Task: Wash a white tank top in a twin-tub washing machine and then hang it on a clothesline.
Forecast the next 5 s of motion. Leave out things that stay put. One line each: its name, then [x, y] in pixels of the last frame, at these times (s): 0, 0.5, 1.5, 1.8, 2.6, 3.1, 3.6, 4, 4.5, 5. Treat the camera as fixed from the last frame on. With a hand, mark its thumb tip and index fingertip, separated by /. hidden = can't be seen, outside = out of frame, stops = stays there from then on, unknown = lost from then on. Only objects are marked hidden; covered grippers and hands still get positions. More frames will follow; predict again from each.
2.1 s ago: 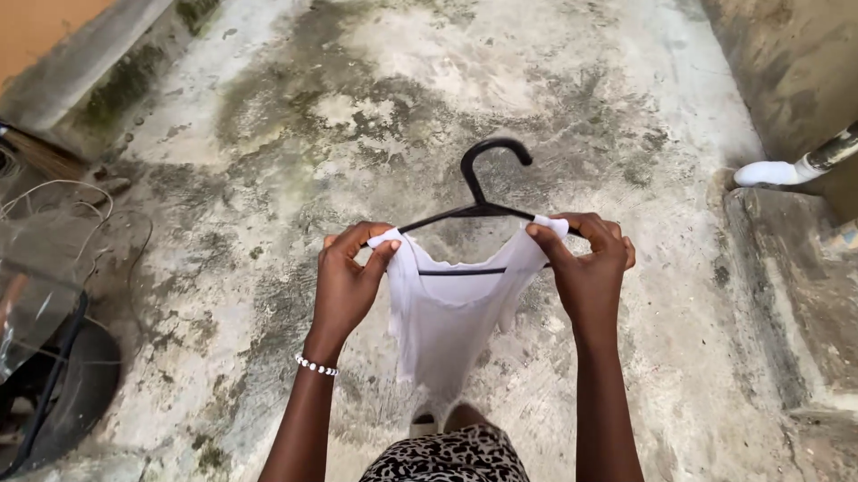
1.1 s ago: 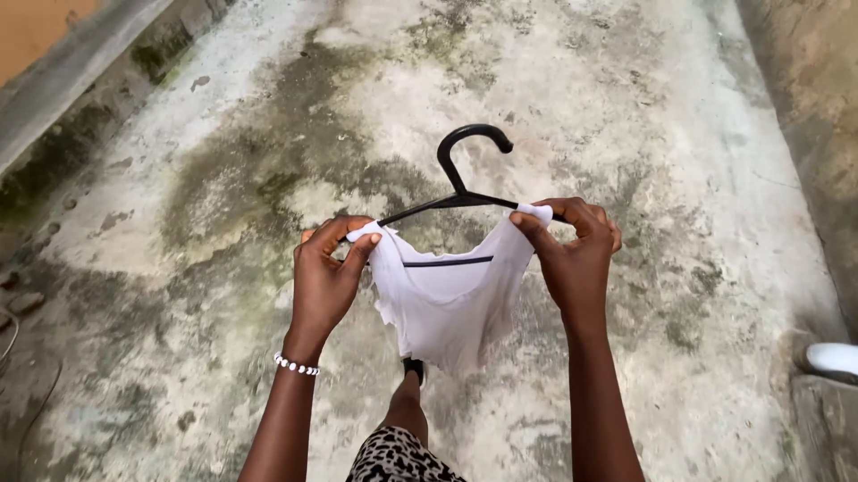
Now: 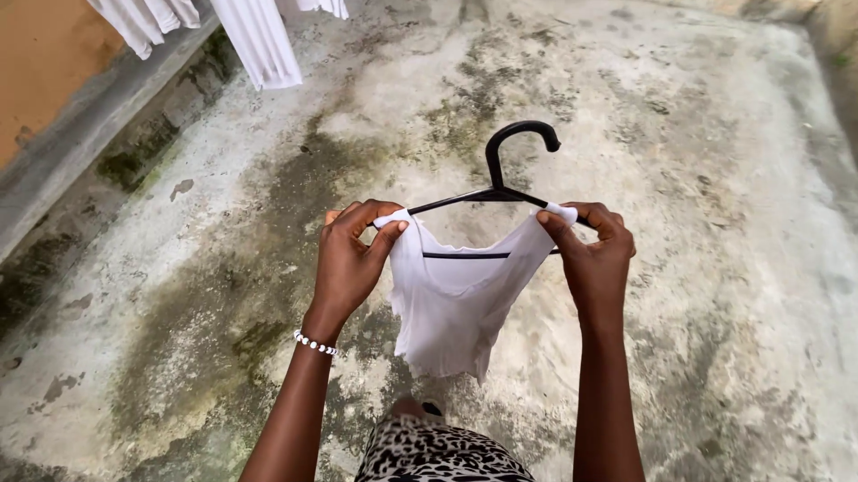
white tank top: [452, 305] [456, 109] outside outside outside outside outside outside outside outside
black plastic hanger: [496, 198] [482, 53] outside outside outside outside outside outside outside outside
left hand: [403, 224]/[398, 213] [417, 55]/[413, 48] outside outside outside outside outside outside outside outside
right hand: [542, 216]/[555, 212] [514, 46]/[525, 45] outside outside outside outside outside outside outside outside

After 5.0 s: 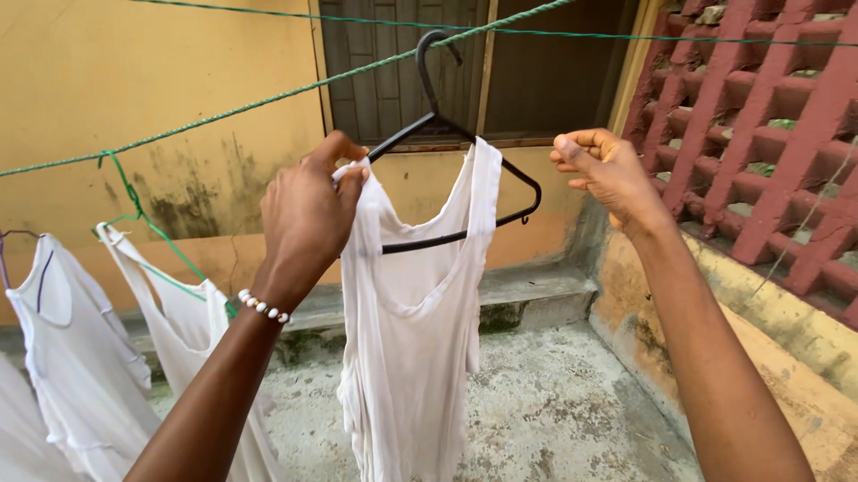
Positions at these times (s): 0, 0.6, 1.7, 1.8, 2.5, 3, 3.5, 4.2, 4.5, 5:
white tank top: [413, 324] [410, 337] [384, 338] [379, 345] [381, 365] [403, 344] [403, 377] [437, 395] stops
black plastic hanger: [434, 126] [422, 165] [369, 249] [369, 249] [369, 249] [369, 249] [369, 249] hidden hidden hidden
left hand: [362, 171]/[357, 160] [349, 210]/[342, 200] [346, 371]/[316, 359] [342, 390]/[325, 375] [287, 431]/[286, 433] [253, 434]/[251, 447] outside/[409, 471] outside outside outside
right hand: [563, 138]/[560, 146] [551, 177]/[541, 195] [457, 348]/[477, 339] [457, 364]/[451, 350] [496, 345]/[495, 336] [531, 284]/[530, 280] [506, 395]/[491, 391] [533, 320]/[516, 325] [540, 291]/[527, 299] [538, 289]/[530, 304]

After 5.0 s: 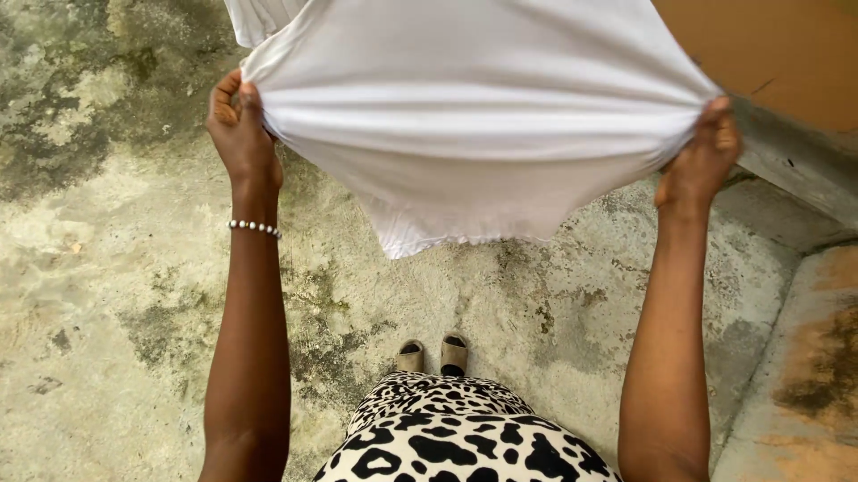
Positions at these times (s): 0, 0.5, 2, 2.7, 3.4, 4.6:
white tank top: [476, 114] [454, 112] [449, 183] [428, 228] [426, 263] [436, 235]
left hand: [249, 78]/[247, 73] [332, 138]/[318, 122] [311, 217]/[319, 236] [202, 253]/[270, 221] [294, 294]/[313, 292] [227, 293]/[240, 316]
right hand: [730, 98]/[696, 117] [567, 188]/[570, 181] [611, 188]/[599, 210] [590, 252]/[552, 242] [569, 295]/[559, 284] [649, 288]/[636, 290]

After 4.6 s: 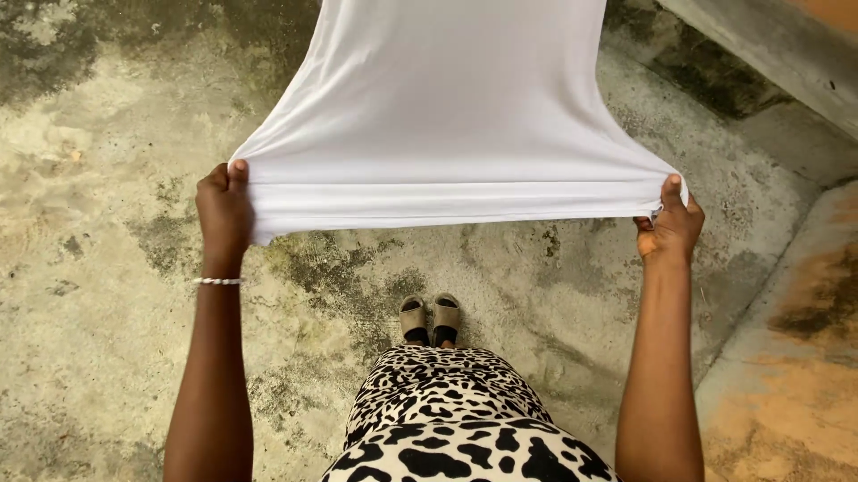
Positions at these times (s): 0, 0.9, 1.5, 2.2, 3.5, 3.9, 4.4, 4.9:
white tank top: [459, 107] [473, 98] [491, 50] [463, 3] outside outside outside outside
left hand: [238, 162]/[253, 190] [326, 159]/[336, 162] [359, 97]/[369, 114] [259, 32]/[268, 44] [336, 36]/[343, 37] [338, 61]/[347, 63] [386, 55]/[386, 68] [430, 85]/[420, 86]
right hand: [679, 175]/[663, 182] [595, 178]/[583, 171] [624, 98]/[625, 102] [660, 40]/[652, 48] outside outside outside outside

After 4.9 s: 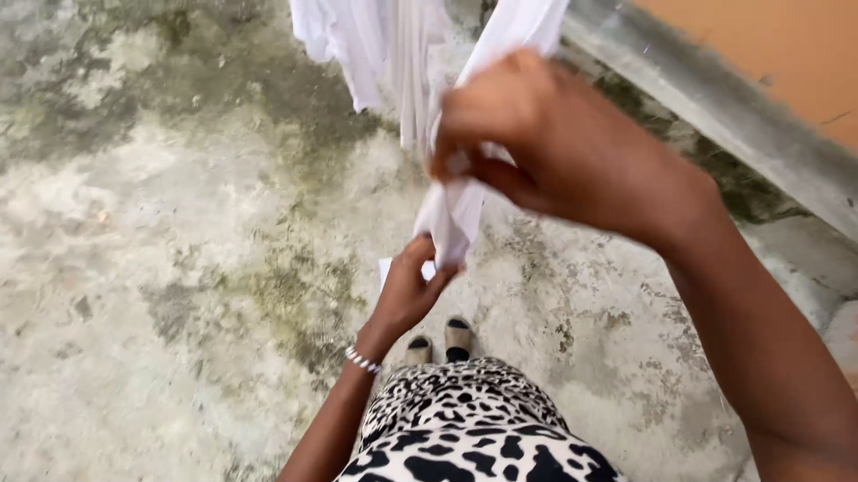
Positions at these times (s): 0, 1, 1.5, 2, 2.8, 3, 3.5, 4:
white tank top: [459, 194] outside outside [478, 14] outside outside outside hidden
left hand: [462, 265]/[451, 260] outside outside outside outside outside outside unknown
right hand: [448, 166]/[453, 165] [603, 100]/[638, 83] outside outside outside outside outside outside

